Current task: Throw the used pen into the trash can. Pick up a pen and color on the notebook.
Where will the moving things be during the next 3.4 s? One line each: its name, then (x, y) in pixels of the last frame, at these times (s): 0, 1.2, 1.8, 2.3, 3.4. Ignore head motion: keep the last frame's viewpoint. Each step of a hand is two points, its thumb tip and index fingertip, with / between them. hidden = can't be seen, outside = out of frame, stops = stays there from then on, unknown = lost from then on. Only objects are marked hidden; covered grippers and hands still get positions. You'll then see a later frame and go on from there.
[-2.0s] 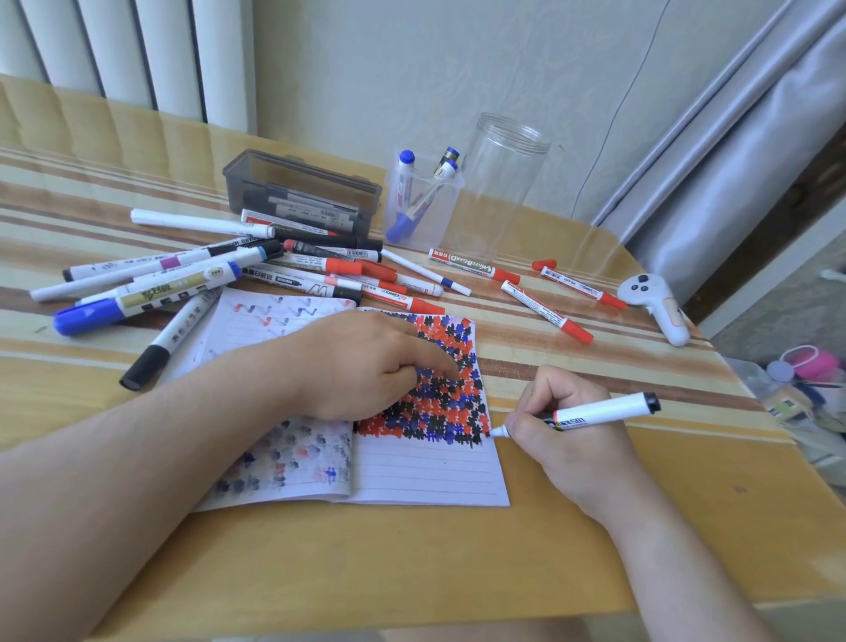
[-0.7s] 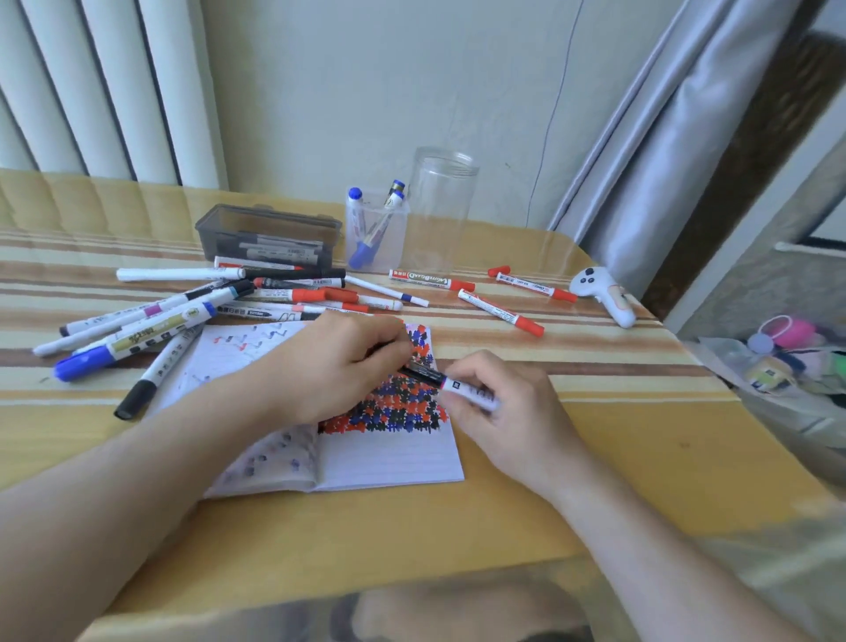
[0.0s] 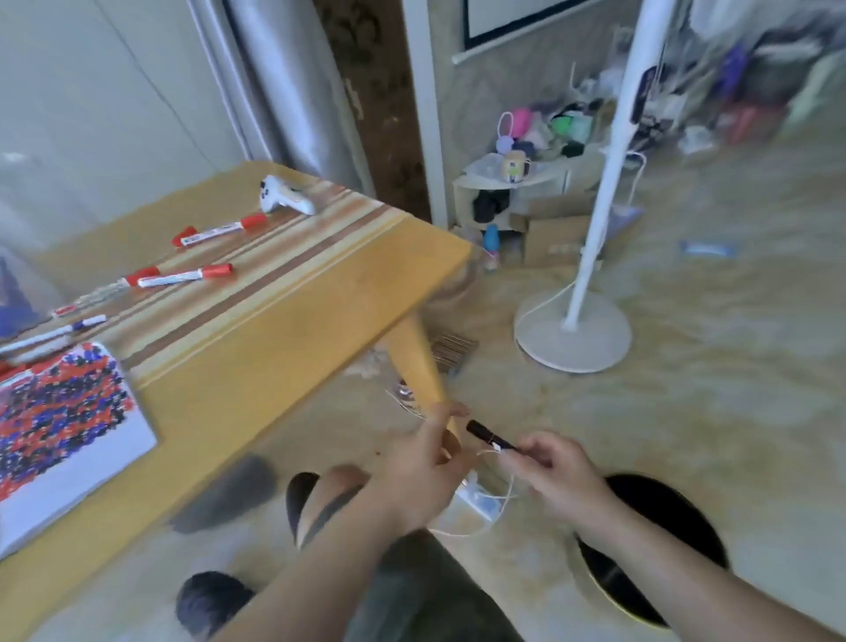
red whiteboard marker: (185, 275) (180, 276) (47, 321) (74, 334) (100, 328)
left hand: (470, 445)/(473, 419) (66, 395)/(83, 390) outside outside outside
right hand: (501, 463)/(516, 471) (178, 285)/(171, 257) outside outside (7, 377)/(11, 361)

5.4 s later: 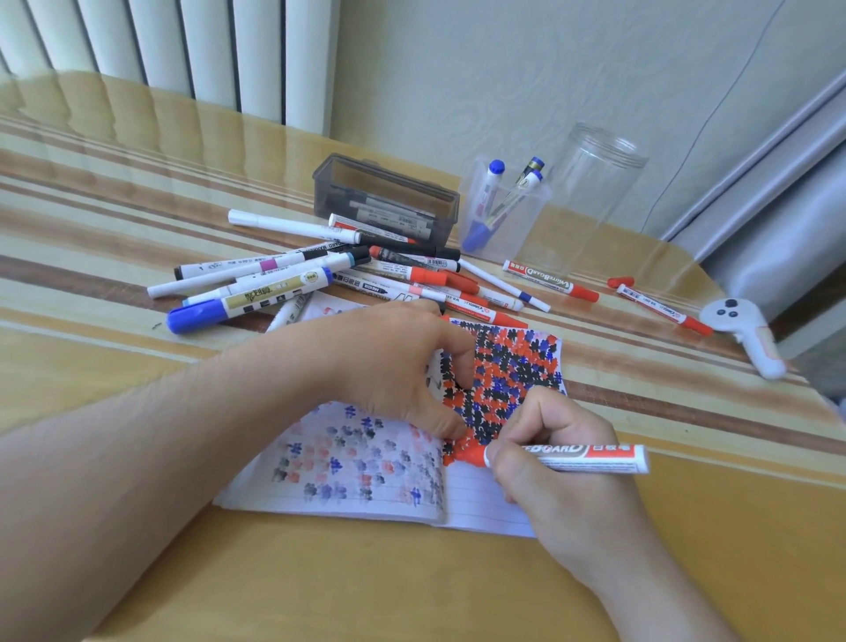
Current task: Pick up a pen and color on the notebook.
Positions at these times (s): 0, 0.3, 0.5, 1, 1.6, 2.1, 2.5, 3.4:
red whiteboard marker: hidden (564, 450) (649, 370) (546, 312) (501, 310) (569, 287) (681, 75) (563, 224)
red whiteboard marker with gold label: (550, 281) (550, 281) (550, 281) (550, 281) (550, 281) (550, 281) (550, 281) (573, 284)
left hand: (470, 434)/(473, 381) (468, 425)/(486, 363) (447, 323)/(454, 297) (451, 322)/(448, 309) (459, 291)/(449, 301) (510, 355)/(529, 292) (510, 373)/(529, 359) (499, 366)/(518, 348)

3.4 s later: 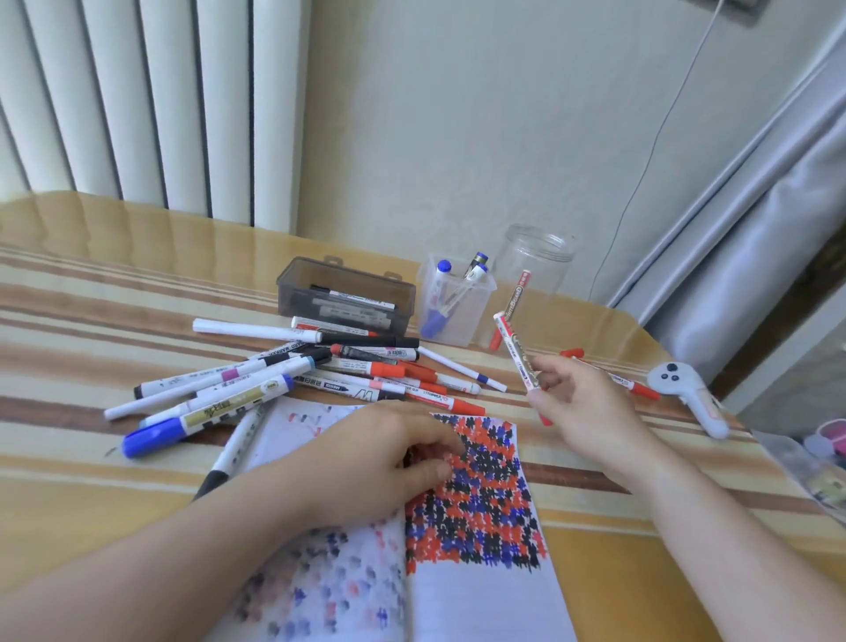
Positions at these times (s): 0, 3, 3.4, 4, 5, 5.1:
red whiteboard marker with gold label: (522, 367) hidden hidden (528, 553) (477, 416) (473, 415)
left hand: (454, 461)/(472, 440) (437, 541)/(428, 478) (436, 536)/(430, 478) (436, 533)/(441, 462) (430, 429)/(436, 415) (434, 421)/(435, 419)

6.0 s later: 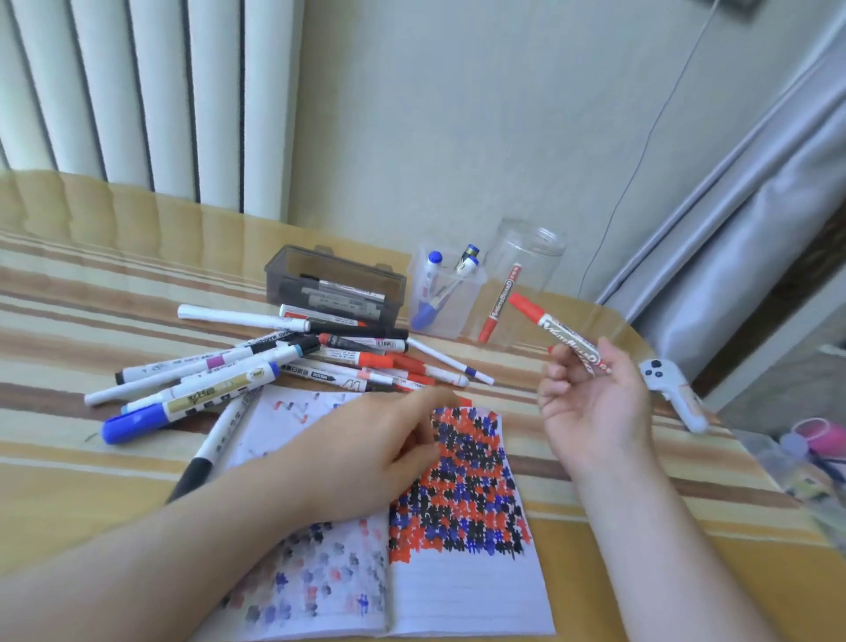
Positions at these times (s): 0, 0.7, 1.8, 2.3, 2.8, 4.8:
red whiteboard marker with gold label: (560, 334) (498, 304) stops
red-capped white marker: hidden (574, 361) (496, 427) (509, 451) (516, 436) (514, 551)
left hand: (440, 444)/(468, 397) (439, 457)/(458, 453) (457, 447)/(450, 428) (460, 458)/(440, 455) (451, 461)/(452, 418) (435, 520)/(432, 484)
right hand: (587, 337)/(570, 339) (584, 348)/(585, 328) (469, 414)/(494, 431) (459, 446)/(481, 458) (486, 420)/(497, 436) (448, 554)/(481, 566)

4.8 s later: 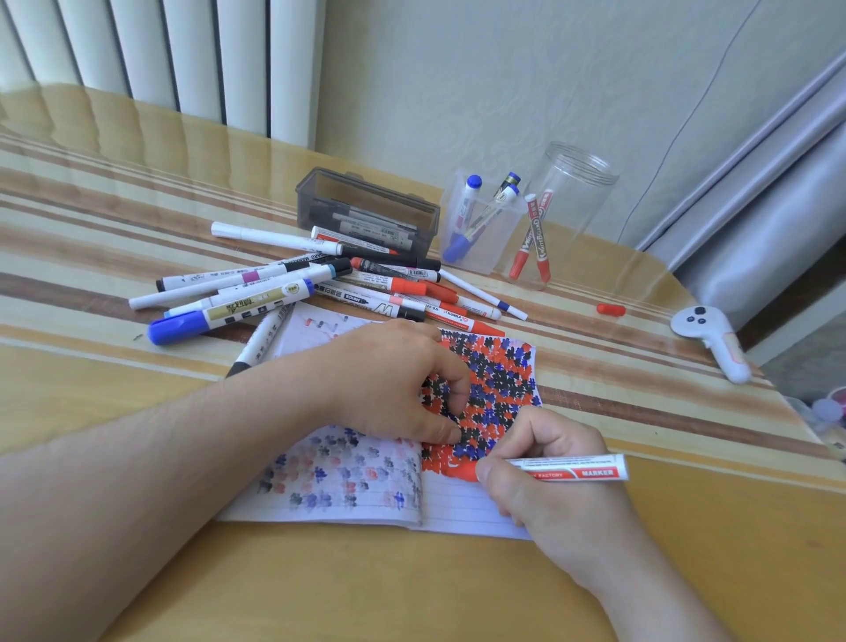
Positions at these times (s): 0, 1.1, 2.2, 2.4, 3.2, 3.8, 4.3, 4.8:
red-capped white marker: (545, 469) (546, 397) (528, 356) (660, 293) (554, 216) stops
red-capped white marker: (457, 319) (457, 319) (457, 319) (457, 319) (457, 319) (457, 319) (446, 314) (546, 288)
loose red marker cap: (609, 310) (609, 310) (609, 310) (609, 310) (609, 310) (531, 305) (524, 310) (517, 316)
left hand: (467, 436)/(464, 404) (461, 383)/(465, 364) (485, 365)/(498, 298) (470, 393)/(487, 375) (476, 396)/(485, 387) (476, 398)/(484, 388) (475, 396)/(484, 389) (482, 379)/(484, 349)
right hand: (481, 465)/(513, 478) (604, 410)/(525, 381) (535, 368)/(538, 364) (603, 322)/(604, 305) (641, 289)/(625, 264) (527, 314)/(531, 305) (459, 329)/(462, 318) (527, 330)/(533, 318)

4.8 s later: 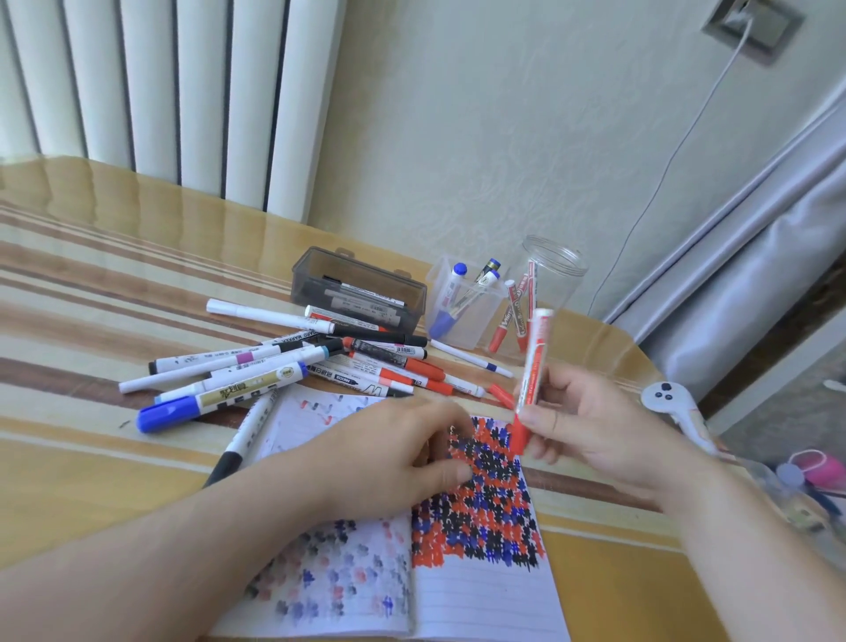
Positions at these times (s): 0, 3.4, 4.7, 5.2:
red-capped white marker: (530, 381) (569, 535) (505, 517) (554, 395)
left hand: (471, 468)/(473, 436) (428, 457)/(460, 438) (479, 481)/(446, 505) (458, 453)/(482, 364)
right hand: (513, 418)/(517, 405) (501, 535)/(524, 528) (488, 520)/(500, 513) (572, 427)/(577, 418)

